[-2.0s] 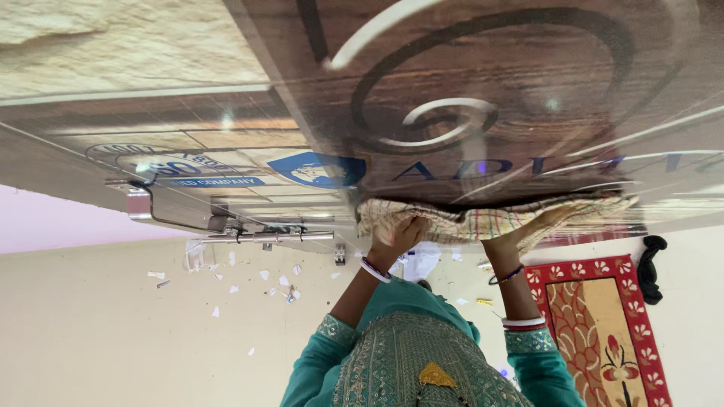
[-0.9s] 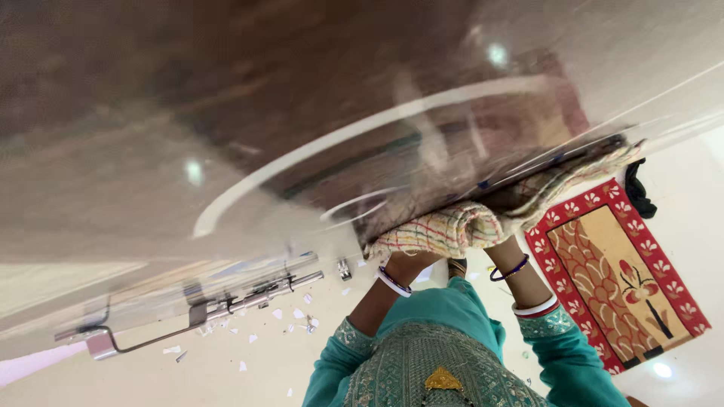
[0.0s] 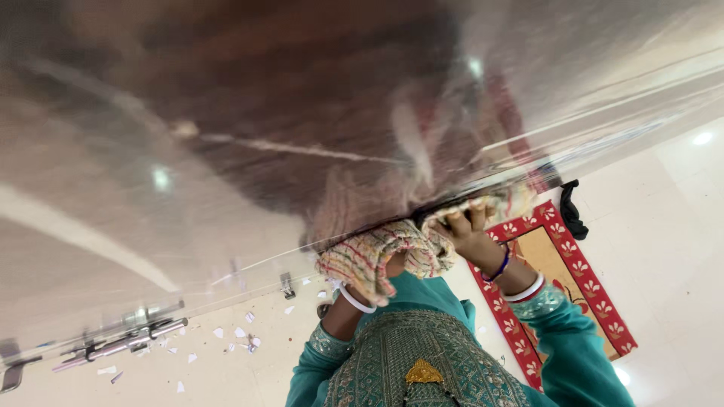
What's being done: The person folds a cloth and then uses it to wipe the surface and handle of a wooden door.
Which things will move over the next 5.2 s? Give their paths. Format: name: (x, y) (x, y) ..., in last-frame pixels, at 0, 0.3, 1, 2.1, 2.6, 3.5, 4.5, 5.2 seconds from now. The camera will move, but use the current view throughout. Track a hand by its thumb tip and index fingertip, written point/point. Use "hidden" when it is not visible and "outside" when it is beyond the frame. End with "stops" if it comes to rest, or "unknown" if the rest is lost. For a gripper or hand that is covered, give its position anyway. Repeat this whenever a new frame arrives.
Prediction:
cream plaid cloth: (421, 240) (532, 205) (515, 201) (355, 271) (278, 278) (218, 291) (113, 344) (251, 267)
left hand: (403, 245)/(400, 227) (467, 232)/(476, 211) (477, 234)/(499, 214) (327, 270)/(325, 256) (241, 284)/(233, 274) (208, 287)/(191, 280) (87, 366)/(80, 363) (211, 301)/(195, 301)
right hand: (450, 229)/(443, 216) (502, 188)/(508, 172) (478, 203)/(490, 188) (365, 253)/(368, 235) (300, 265)/(296, 251) (217, 307)/(212, 290) (143, 334)/(105, 342) (264, 270)/(265, 266)

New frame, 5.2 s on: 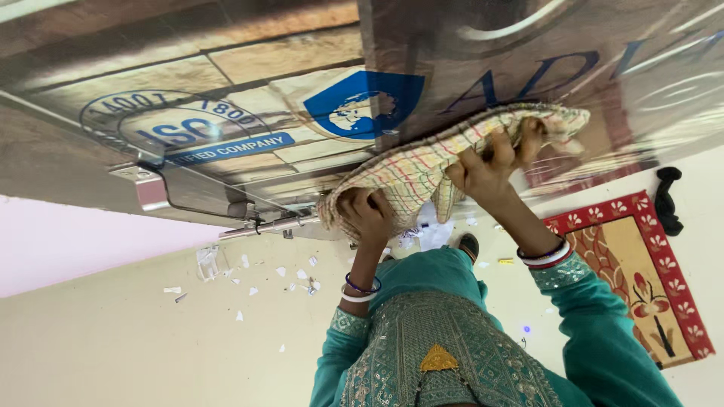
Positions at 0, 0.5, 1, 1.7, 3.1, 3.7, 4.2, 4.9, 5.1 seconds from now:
cream plaid cloth: (436, 158) (468, 171) (465, 187) (469, 154) (352, 181) (250, 180) (288, 207) (323, 207) (340, 197)
left hand: (375, 193)/(363, 189) (404, 199)/(399, 198) (413, 206)/(411, 200) (403, 183)/(403, 168) (333, 184)/(325, 172) (266, 196)/(255, 182) (293, 213)/(287, 200) (328, 211)/(322, 205) (343, 209)/(335, 202)
right hand: (451, 161)/(459, 155) (514, 169)/(515, 152) (495, 190)/(508, 175) (494, 141)/(535, 119) (341, 173)/(351, 153) (278, 193)/(266, 187) (320, 212)/(296, 205) (362, 207)/(362, 209) (371, 199)/(376, 196)

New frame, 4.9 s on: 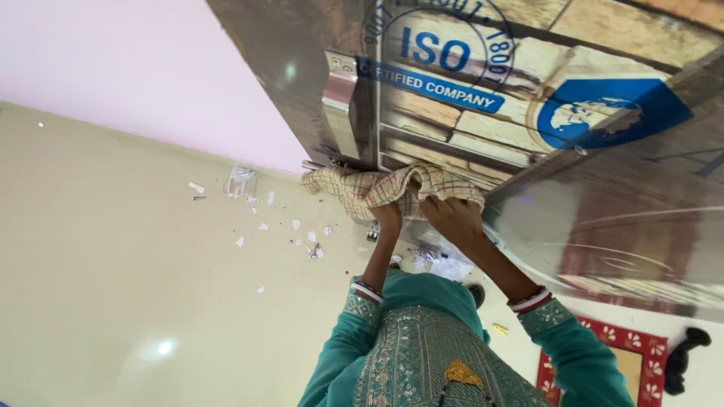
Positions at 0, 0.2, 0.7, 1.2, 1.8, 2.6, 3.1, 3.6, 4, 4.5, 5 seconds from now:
cream plaid cloth: (394, 187) (415, 185) (547, 209) (557, 247) (615, 271) outside outside outside outside (650, 274) (618, 259)
left hand: (391, 193)/(388, 184) (410, 198)/(406, 188) (479, 214)/(472, 211) (486, 240)/(483, 229) (556, 255)/(554, 239) (631, 286)/(647, 268) (676, 295)/(711, 275) outside (694, 306)/outside (575, 266)/(576, 257) (548, 246)/(546, 237)
right hand: (433, 205)/(433, 207) (445, 202)/(450, 202) (567, 228)/(613, 223) (596, 260)/(608, 254) (628, 285)/(642, 301) outside outside outside (690, 285)/outside (664, 275)/outside (619, 263)/(653, 249)

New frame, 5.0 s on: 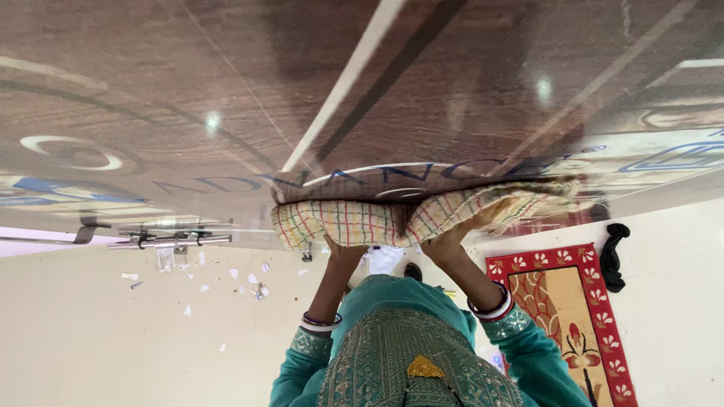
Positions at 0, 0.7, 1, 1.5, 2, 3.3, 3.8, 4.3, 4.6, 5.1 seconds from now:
cream plaid cloth: (419, 219) (302, 223) (360, 226) (289, 212) (106, 206) (225, 241) (257, 232) (284, 216) (301, 233) (341, 235)
left hand: (366, 229)/(362, 223) (314, 238)/(309, 226) (324, 233)/(317, 222) (274, 208)/(272, 200) (126, 217)/(85, 222) (226, 248)/(219, 241) (269, 240)/(258, 227) (271, 225)/(266, 218) (302, 238)/(298, 225) (330, 240)/(327, 227)
right hand: (421, 222)/(433, 203) (325, 231)/(324, 209) (382, 225)/(385, 211) (289, 220)/(289, 215) (123, 237)/(109, 231) (234, 261)/(219, 254) (256, 242)/(252, 228) (294, 231)/(281, 221) (313, 244)/(319, 222) (353, 242)/(361, 231)

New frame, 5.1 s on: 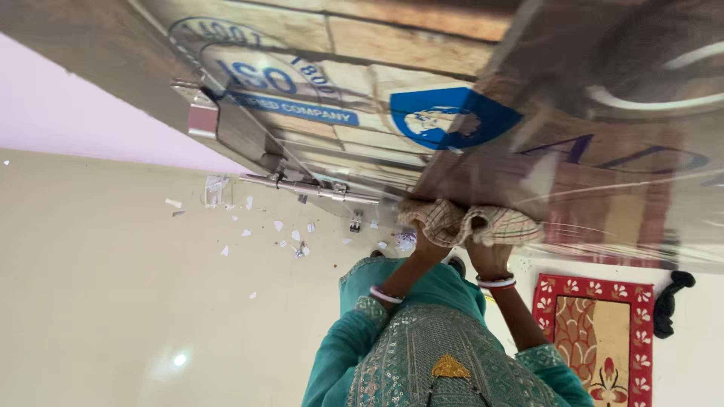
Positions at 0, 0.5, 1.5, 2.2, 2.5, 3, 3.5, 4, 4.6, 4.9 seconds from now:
cream plaid cloth: (467, 223) (615, 225) (582, 205) outside outside (701, 231) (533, 222) (440, 206) (294, 157) (246, 124)
left hand: (462, 226)/(459, 211) (523, 236)/(503, 222) (612, 227)/(607, 198) outside outside (619, 226)/(600, 186) (477, 208)/(459, 192) (424, 201)/(387, 187) (299, 165)/(284, 152) (268, 153)/(253, 139)
right hand: (473, 232)/(484, 222) (615, 253)/(658, 249) (652, 231)/(649, 211) outside outside (636, 237)/(650, 222) (553, 241)/(556, 226) (454, 222)/(456, 211) (291, 190)/(280, 171) (263, 181)/(243, 162)

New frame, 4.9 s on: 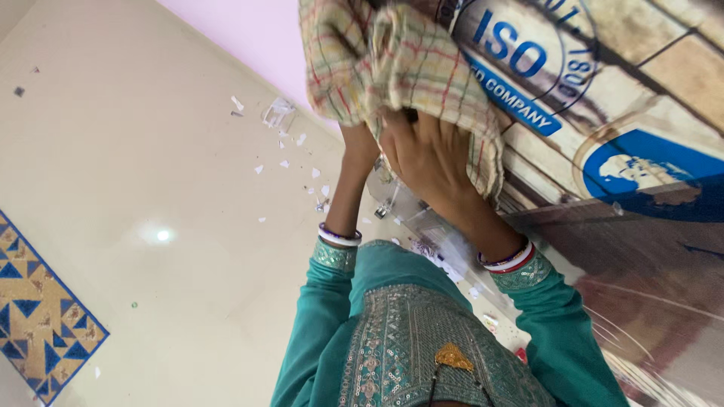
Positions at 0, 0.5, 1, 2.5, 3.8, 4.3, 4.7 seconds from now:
cream plaid cloth: (394, 74) (394, 149) (422, 192) (576, 312) (605, 334) (496, 332) outside
left hand: (385, 109)/(379, 89) (367, 132)/(351, 116) (412, 197)/(410, 182) (491, 257)/(478, 264) (567, 310)/(578, 301) (481, 314)/(495, 295) outside
right hand: (387, 134)/(386, 108) (400, 186)/(407, 187) (429, 214)/(430, 200) (593, 335)/(604, 337) (615, 362)/(666, 393) (485, 373)/(509, 391) outside

